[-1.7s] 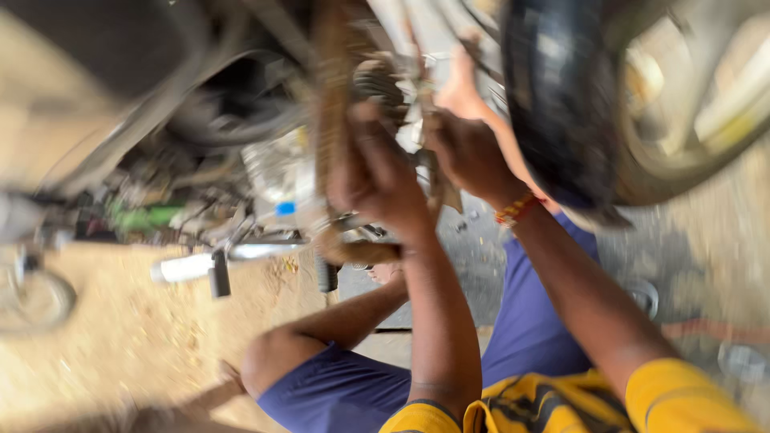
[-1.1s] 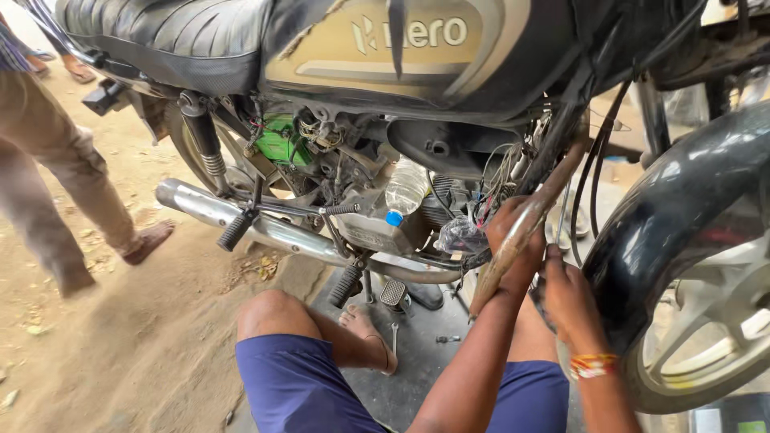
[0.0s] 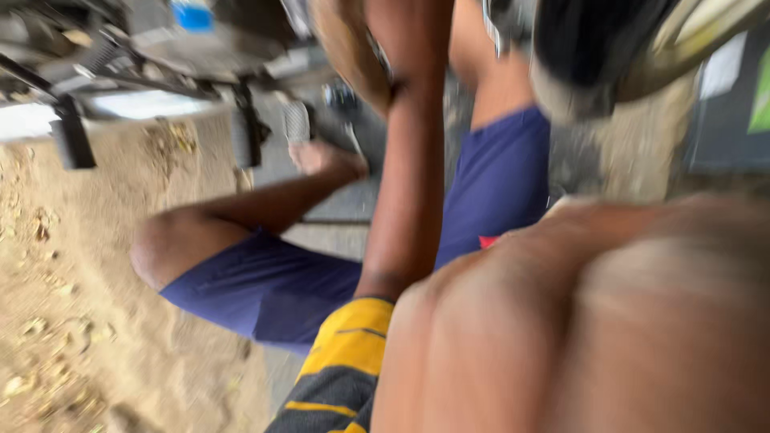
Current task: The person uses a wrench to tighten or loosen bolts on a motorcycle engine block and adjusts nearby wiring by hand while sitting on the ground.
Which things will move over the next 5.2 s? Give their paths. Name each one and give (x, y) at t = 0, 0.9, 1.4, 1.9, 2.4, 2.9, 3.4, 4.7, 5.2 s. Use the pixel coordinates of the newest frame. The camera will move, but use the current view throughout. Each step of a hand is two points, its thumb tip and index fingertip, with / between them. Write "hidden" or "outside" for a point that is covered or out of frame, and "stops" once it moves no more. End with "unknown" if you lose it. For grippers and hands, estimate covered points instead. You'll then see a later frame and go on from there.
silver ring wrench: (490, 22) (475, 64) (470, 78) (453, 21) outside outside (424, 14) (415, 36) outside
right hand: (598, 198)/(540, 161) (638, 171)/(571, 135) (613, 201)/(550, 162) (537, 145)/(506, 166) (448, 56)/outside outside outside outside (428, 1)/outside

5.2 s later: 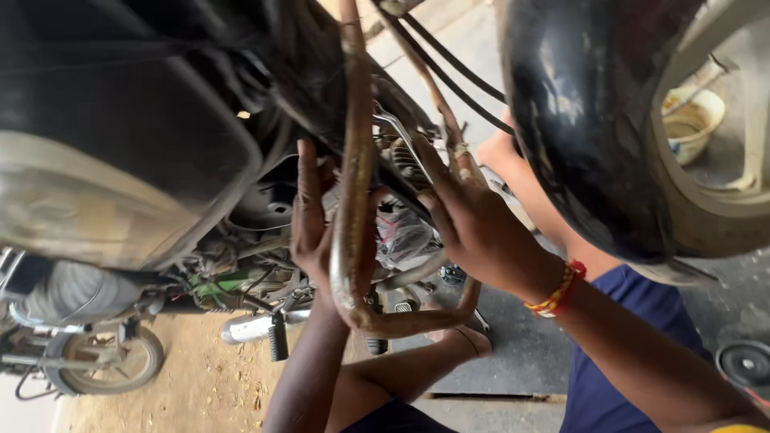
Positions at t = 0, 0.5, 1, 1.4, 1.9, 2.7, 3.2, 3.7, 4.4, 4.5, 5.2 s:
silver ring wrench: (415, 156) (423, 121) (405, 110) (396, 106) (412, 112) (409, 152) (408, 152) (413, 145) (409, 131) (409, 119) (418, 118)
left hand: (359, 209)/(317, 167) (372, 177)/(335, 144) (387, 176)/(350, 149) (380, 175)/(342, 149) (391, 167)/(365, 141) (382, 180)/(350, 158) (382, 186)/(349, 159) (393, 180)/(366, 151) (373, 190)/(350, 162) (366, 186)/(335, 164) (368, 172)/(343, 153)
right hand: (424, 201)/(423, 134) (433, 172)/(435, 116) (435, 128)/(421, 99) (428, 129)/(411, 93) (441, 132)/(447, 143) (427, 196)/(436, 209) (438, 215)/(443, 155) (444, 211)/(449, 159) (447, 168)/(435, 136) (456, 146)/(438, 120) (445, 138)/(440, 151)

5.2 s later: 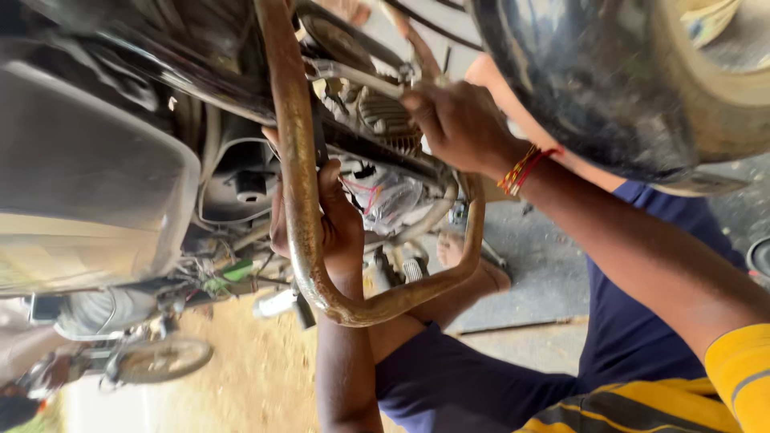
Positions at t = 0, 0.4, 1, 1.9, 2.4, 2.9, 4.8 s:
silver ring wrench: (377, 83) (389, 95) (388, 120) (385, 114) (384, 99) (362, 65) hidden
left hand: (330, 161)/(298, 147) (346, 156)/(308, 142) (346, 158)/(319, 145) (348, 151)/(303, 135) (345, 150)/(301, 137) (348, 151)/(305, 135) (391, 144)/(352, 127)
right hand: (410, 98)/(412, 112) (417, 121)/(447, 150) (431, 182)/(415, 113) (420, 170)/(416, 133) (433, 152)/(409, 102) (418, 80)/(382, 62) unknown

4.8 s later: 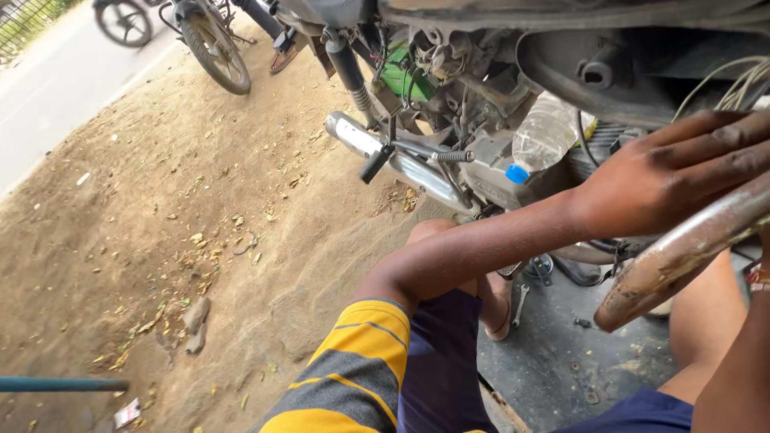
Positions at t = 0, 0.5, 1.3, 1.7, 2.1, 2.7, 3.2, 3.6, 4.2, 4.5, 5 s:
silver ring wrench: hidden hidden hidden (740, 317) outside outside outside outside outside outside outside
left hand: (738, 192)/outside (761, 189)/outside outside outside outside outside (764, 199)/outside (747, 200)/outside outside outside outside

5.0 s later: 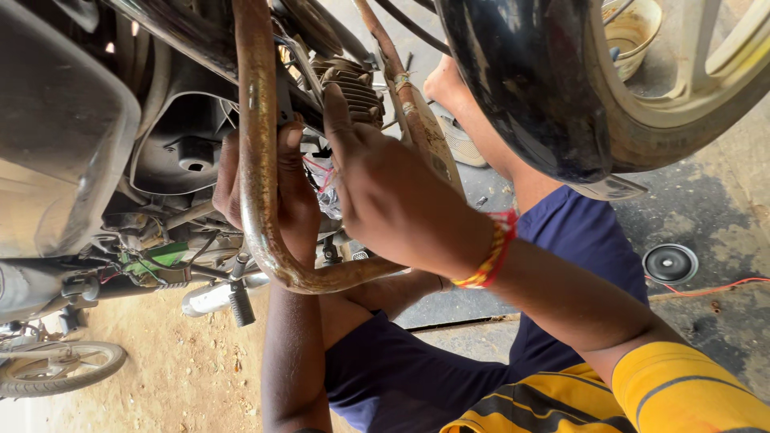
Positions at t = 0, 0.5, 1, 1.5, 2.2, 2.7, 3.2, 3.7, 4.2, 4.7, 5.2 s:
silver ring wrench: (315, 84) (313, 75) (324, 92) (351, 69) (345, 21) (330, 75) (321, 79) (394, 56) (327, 80) (325, 63) (347, 49)
left hand: (294, 131)/(286, 117) (282, 125)/(264, 101) (289, 137)/(286, 126) (298, 128)/(290, 115) (298, 119)/(270, 98) (300, 120)/(278, 103) (296, 123)/(273, 105) (302, 127)/(267, 106) (305, 122)/(280, 103) (302, 131)/(268, 110) (312, 121)/(289, 103)
right hand: (342, 176)/(339, 91) (332, 161)/(344, 83) (364, 182)/(352, 98) (384, 111)/(373, 68) (390, 82)/(382, 16) (359, 147)/(339, 64) (357, 152)/(348, 77) (393, 71)/(407, 15) (370, 166)/(358, 72) (358, 110)/(344, 56) (376, 121)/(376, 51)

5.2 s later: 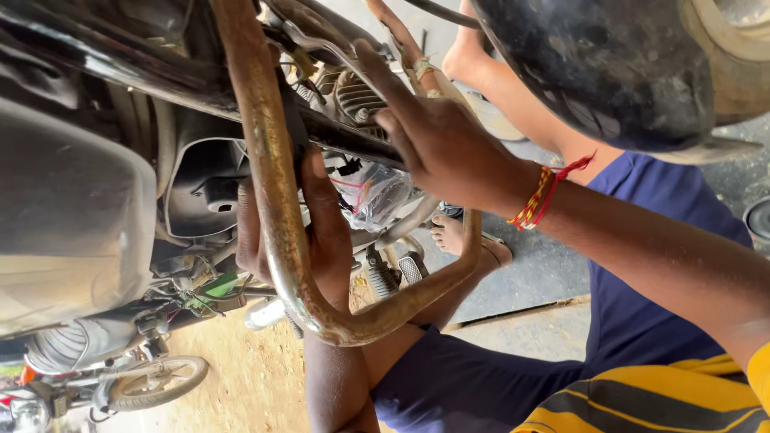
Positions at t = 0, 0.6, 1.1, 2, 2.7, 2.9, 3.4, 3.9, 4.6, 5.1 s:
silver ring wrench: (339, 55) (313, 95) (351, 95) (326, 76) (330, 67) (319, 81) (305, 92) (364, 58) (409, 50) (373, 97)
left hand: (314, 155)/(285, 143) (302, 159)/(268, 141) (318, 155)/(291, 142) (307, 154)/(272, 136) (306, 153)/(266, 133) (304, 160)/(264, 140) (307, 161)/(269, 145) (317, 159)/(282, 138) (311, 159)/(273, 139) (311, 163)/(270, 141)
right hand: (387, 126)/(372, 50) (377, 182)/(364, 124) (392, 108)/(371, 60) (383, 128)/(362, 68) (363, 115)/(326, 40) (367, 152)/(334, 52) (369, 183)/(341, 89) (426, 65)/(421, 54) (410, 31)/(386, 43) (429, 161)/(412, 103)

